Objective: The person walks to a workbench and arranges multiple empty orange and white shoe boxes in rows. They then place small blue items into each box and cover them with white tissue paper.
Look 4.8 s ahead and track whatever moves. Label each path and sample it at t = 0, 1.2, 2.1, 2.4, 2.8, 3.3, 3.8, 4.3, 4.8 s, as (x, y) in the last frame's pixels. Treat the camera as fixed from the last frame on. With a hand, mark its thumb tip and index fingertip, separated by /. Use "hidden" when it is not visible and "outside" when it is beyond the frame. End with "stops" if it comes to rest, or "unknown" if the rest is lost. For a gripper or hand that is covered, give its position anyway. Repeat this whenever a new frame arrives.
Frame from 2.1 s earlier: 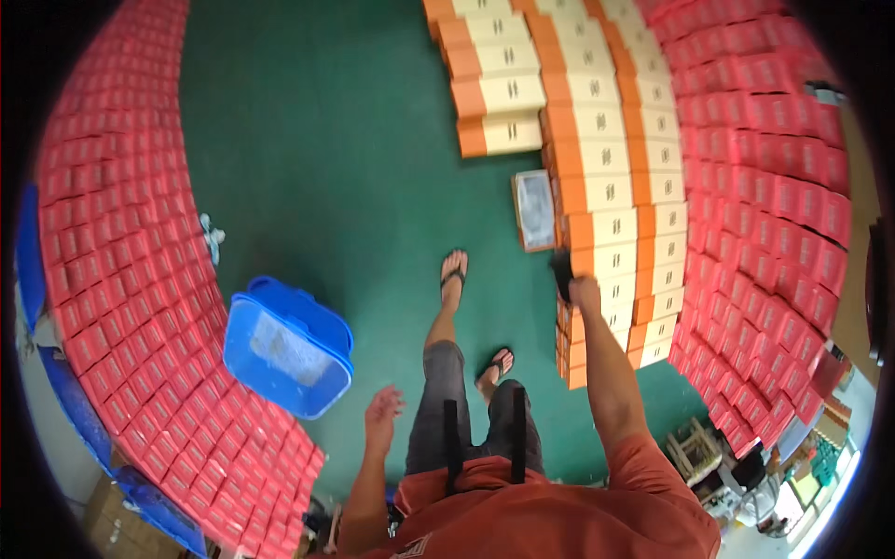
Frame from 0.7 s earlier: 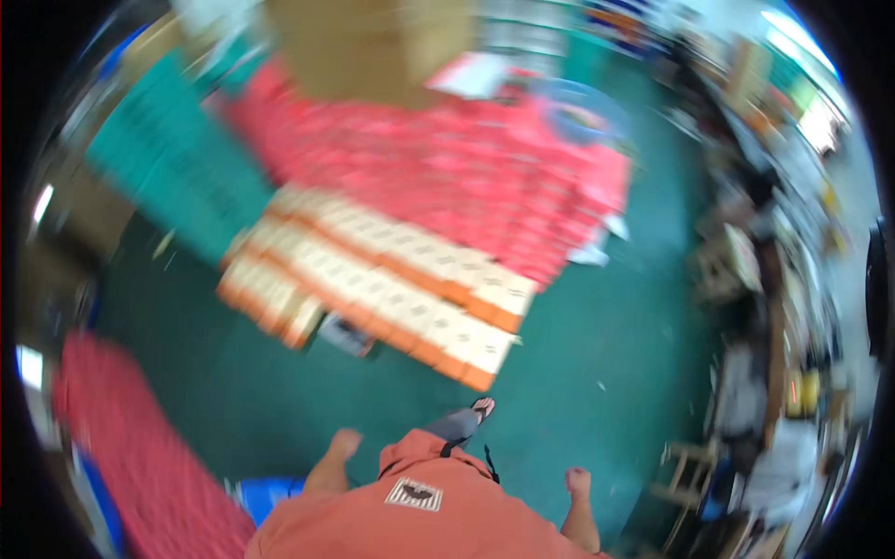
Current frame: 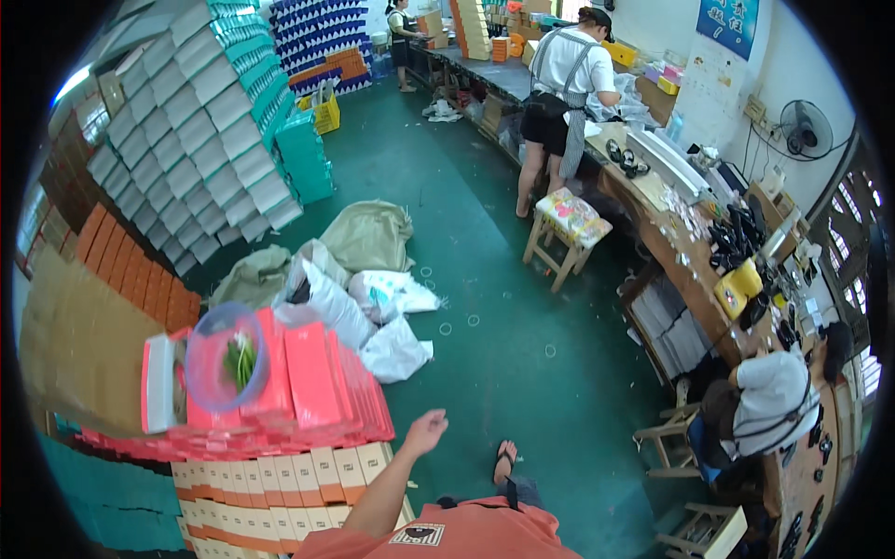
left hand: (447, 422)/(443, 412) (378, 201)/(379, 205) (422, 98)/(420, 100) (446, 88)/(445, 90) (496, 48)/(498, 43) (504, 44)/(504, 40) (505, 56)/(506, 62) (507, 59)/(511, 64) (515, 66)/(513, 66)
right hand: (538, 541)/(540, 545) (472, 161)/(476, 165) (480, 121)/(487, 128) (502, 58)/(509, 58) (542, 63)/(551, 56) (536, 60)/(546, 54) (515, 67)/(516, 74) (514, 63)/(521, 66) (518, 66)/(518, 66)

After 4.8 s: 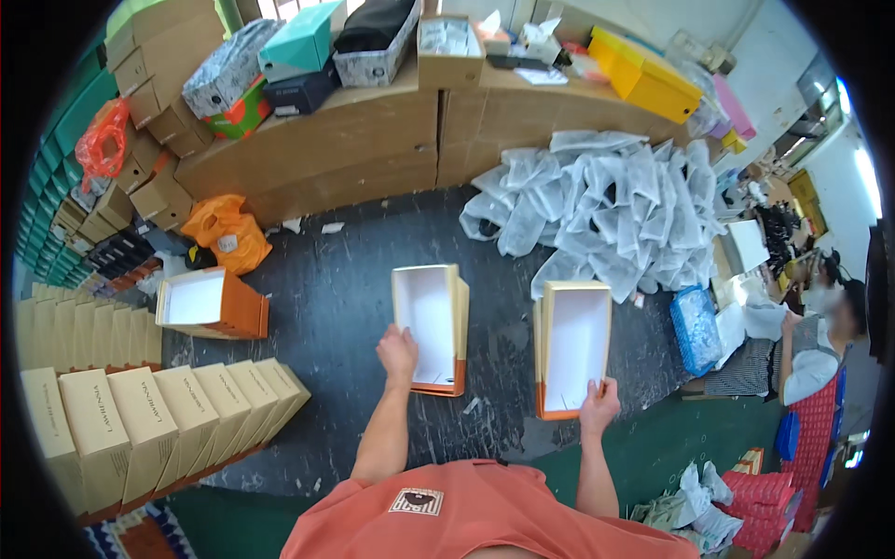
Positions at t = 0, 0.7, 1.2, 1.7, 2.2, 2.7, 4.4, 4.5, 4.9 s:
orange and cream shoe box: hidden (348, 393) (335, 366) (378, 237) (367, 227) stops
orange and cream shoe box: hidden (406, 370) (378, 340) (424, 225) (412, 221) stops
orange and cream shoe box: hidden (466, 377) (428, 332) (472, 232) (456, 217) stops
orange and cream shoe box: (575, 349) (508, 352) (470, 295) (512, 218) (497, 212) stops
stack of nested orange and cream shoe boxes: (161, 430) (161, 430) (161, 430) (161, 430) (161, 430) (82, 406) (69, 425) (68, 414) (207, 429)
left hand: (409, 332)/(399, 334) (335, 394)/(316, 378) (373, 385)/(357, 366) (409, 257)/(400, 237) (355, 408)/(342, 399) unknown
right hand: (589, 380)/(595, 381) (519, 386)/(539, 362) (458, 337)/(463, 329) (496, 242)/(504, 238) (504, 315)/(505, 299) (467, 383)/(462, 368) (474, 430)/(466, 418) (478, 432)/(470, 421) (515, 445)/(505, 430)

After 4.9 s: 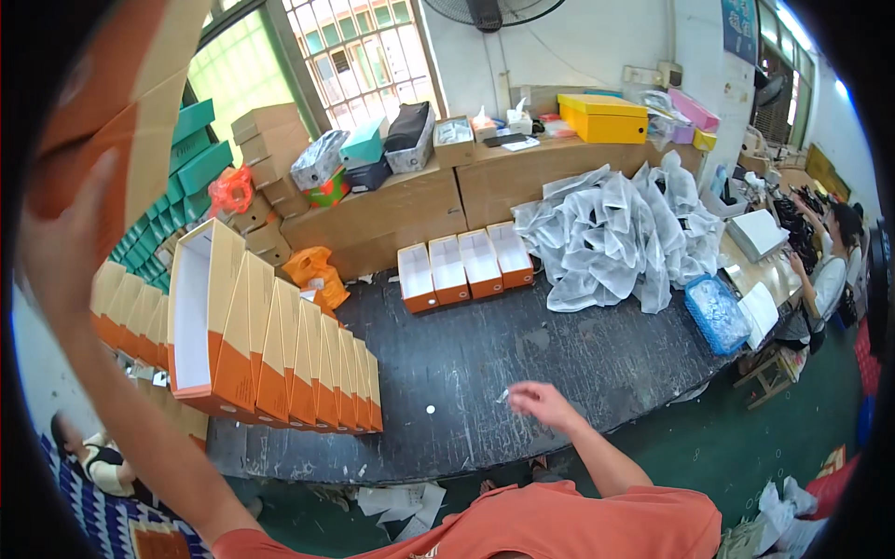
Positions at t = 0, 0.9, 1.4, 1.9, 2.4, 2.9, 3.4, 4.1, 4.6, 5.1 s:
orange and cream shoe box: hidden hidden hidden (496, 380) (420, 337) stops
orange and cream shoe box: hidden hidden hidden hidden (531, 347) (460, 329) stops
orange and cream shoe box: hidden (598, 322) (536, 393) (573, 359) (583, 322) (566, 315) (564, 320) (532, 307) stops
orange and cream shoe box: hidden hidden hidden hidden hidden hidden hidden (623, 307) (651, 352) (669, 343)
orange and cream shoe box: hidden (453, 398) (444, 401) (444, 401) (444, 401) (444, 401) (408, 404) (395, 341) (607, 380) (663, 343)
left hand: (89, 170)/(60, 150) (488, 428)/(457, 421) (513, 395)/(511, 395) (512, 370)/(491, 372) (534, 368)/(500, 376) (508, 362)/(486, 345) (404, 417)/(398, 419) (421, 344)/(415, 343) (592, 385)/(566, 369) (281, 393)/(216, 410)
right hand: (518, 397)/(512, 389) (617, 378)/(606, 367) (576, 397)/(570, 380) (599, 382)/(589, 362) (608, 343)/(605, 340) (598, 320)/(604, 325) (590, 333)/(595, 331) (648, 332)/(651, 331) (629, 387)/(647, 374) (671, 321)/(676, 306)

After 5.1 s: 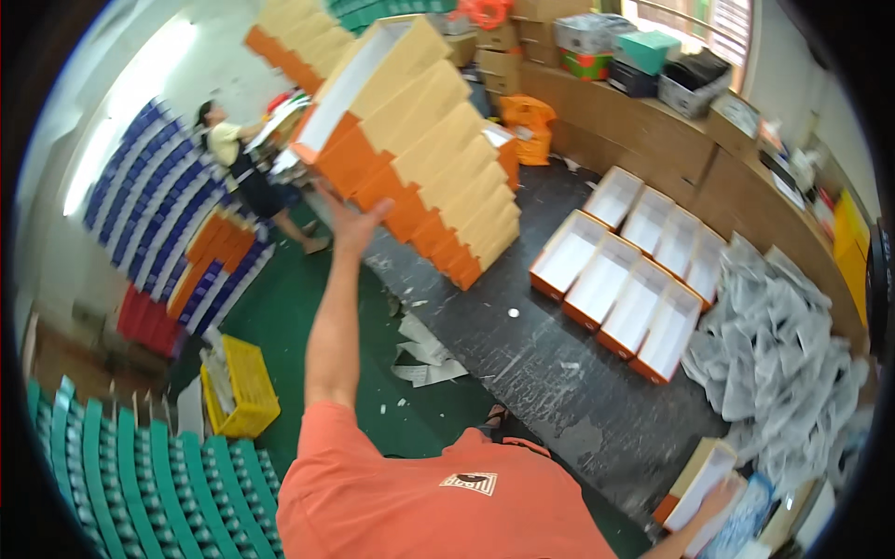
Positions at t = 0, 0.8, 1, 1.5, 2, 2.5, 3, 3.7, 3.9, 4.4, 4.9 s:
orange and cream shoe box: (691, 497) (715, 513) stops
orange and cream shoe box: hidden (529, 354) (533, 366) (533, 366) (539, 371) (540, 375) (594, 392) stops
orange and cream shoe box: hidden hidden hidden (576, 426) (585, 411) (581, 408) (622, 424) stops
orange and cream shoe box: (366, 87) (632, 468) (582, 430) (647, 469) (642, 449) (710, 480) (673, 483) (674, 471) stops
stack of nested orange and cream shoe boxes: (427, 168) (427, 168) (427, 168) (427, 168) (427, 168) (427, 168) (427, 168) (359, 203) (351, 159) (390, 161) (426, 164)
left hand: (387, 203)/(322, 180) (499, 400)/(498, 349) (536, 415)/(528, 381) (555, 420)/(553, 390) (563, 414)/(558, 374) (557, 406)/(546, 375) (548, 371)/(526, 328) (384, 276)/(367, 255) (371, 201)/(336, 198) (371, 210)/(334, 177) (431, 328)/(416, 295)
right hand: (720, 480)/(736, 476) (594, 487)/(602, 470) (569, 472)/(574, 451) (647, 499)/(660, 495) (648, 480)/(653, 481) (685, 499)/(692, 499) (685, 485)/(706, 483) (413, 241)/(421, 247) (400, 237)/(414, 232) (483, 239)/(466, 221) (485, 358)/(502, 334)

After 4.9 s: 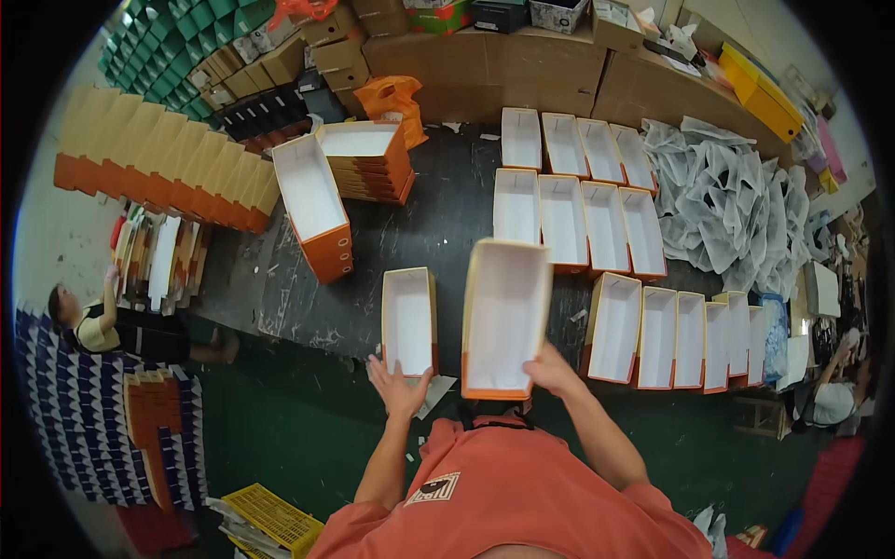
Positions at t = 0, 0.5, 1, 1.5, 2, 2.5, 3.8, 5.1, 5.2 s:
orange and cream shoe box: (408, 321) (419, 263) (443, 169) (436, 137) stops
orange and cream shoe box: hidden (464, 296) (476, 199) (477, 150) (482, 136) stops
orange and cream shoe box: hidden hidden hidden hidden hidden (415, 317) (426, 208) stops
orange and cream shoe box: (505, 319) (630, 321) (596, 363) (588, 360) (545, 316) (467, 269) (472, 212) stops
stack of nested orange and cream shoe boxes: (313, 207) (313, 207) (313, 207) (313, 207) (313, 207) (313, 207) (363, 333) (593, 347) (562, 346)
left hand: (431, 371)/(391, 350) (437, 295)/(426, 293) (452, 194)/(450, 195) (457, 151)/(448, 153) (471, 167)/(457, 155) (398, 313)/(385, 300) (372, 404)/(362, 372) (425, 327)/(419, 328) (412, 325)/(408, 323)
right hand: (525, 368)/(517, 333) (615, 358)/(624, 343) (590, 395)/(601, 385) (580, 397)/(592, 388) (570, 340)/(576, 334) (483, 280)/(488, 280) (409, 376)/(427, 328) (583, 419)/(583, 401) (565, 408)/(568, 388)

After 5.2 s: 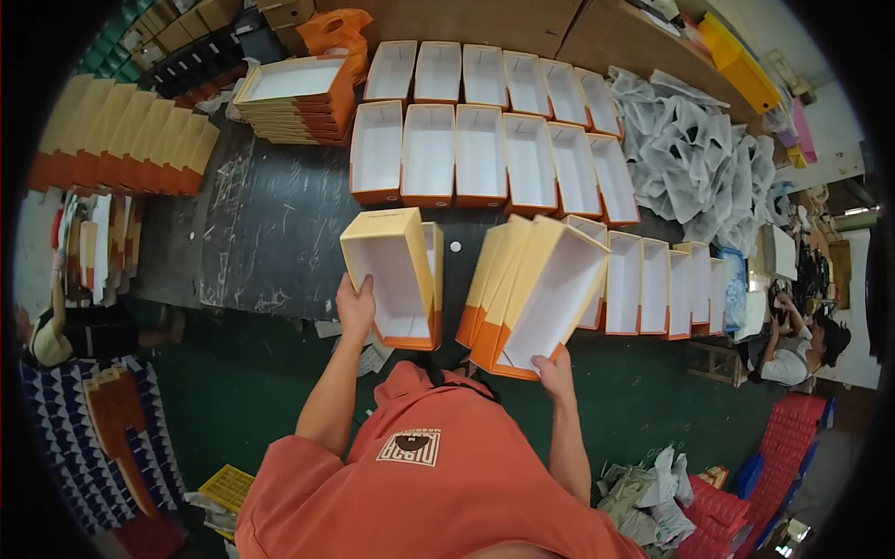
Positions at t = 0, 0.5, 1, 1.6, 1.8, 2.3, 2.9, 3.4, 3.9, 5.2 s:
orange and cream shoe box: (389, 277) (343, 249) (374, 274) (374, 274) (374, 274) (374, 274) (387, 257) (398, 245) stops
orange and cream shoe box: hidden (411, 266) (412, 259) (412, 261) (412, 262) (397, 274) (429, 264) (439, 259) stops
orange and cream shoe box: hidden hidden hidden (474, 251) (455, 274) (500, 269) stops
orange and cream shoe box: hidden hidden hidden hidden hidden (492, 294) (546, 277) hidden hidden hidden
orange and cream shoe box: hidden hidden hidden hidden hidden hidden hidden hidden (339, 238) (528, 188)
stack of nested orange and cream shoe boxes: (536, 293) (490, 286) (478, 281) (470, 303) (549, 286) (575, 258) (661, 255) (538, 240) (562, 210) (574, 216)
shoe in white fabric bag: hidden hidden hidden hidden hidden (670, 179) hidden hidden hidden (648, 180)
left hand: (370, 275)/(365, 274) (317, 257)/(309, 237) (422, 278)/(392, 248) (424, 277)/(395, 252) (433, 277)/(401, 252) (493, 298)/(470, 267) (420, 281)/(397, 265) (493, 265)/(458, 241) (290, 264)/(305, 256) (599, 239)/(586, 234)
right hand: (539, 358)/(540, 337) (505, 328)/(521, 298) (506, 333)/(515, 294) (521, 348)/(539, 306) (567, 342)/(582, 302) (601, 298)/(598, 277) (665, 289)/(669, 281) (574, 265)/(579, 266) (506, 239)/(517, 224) (635, 178)/(630, 187)

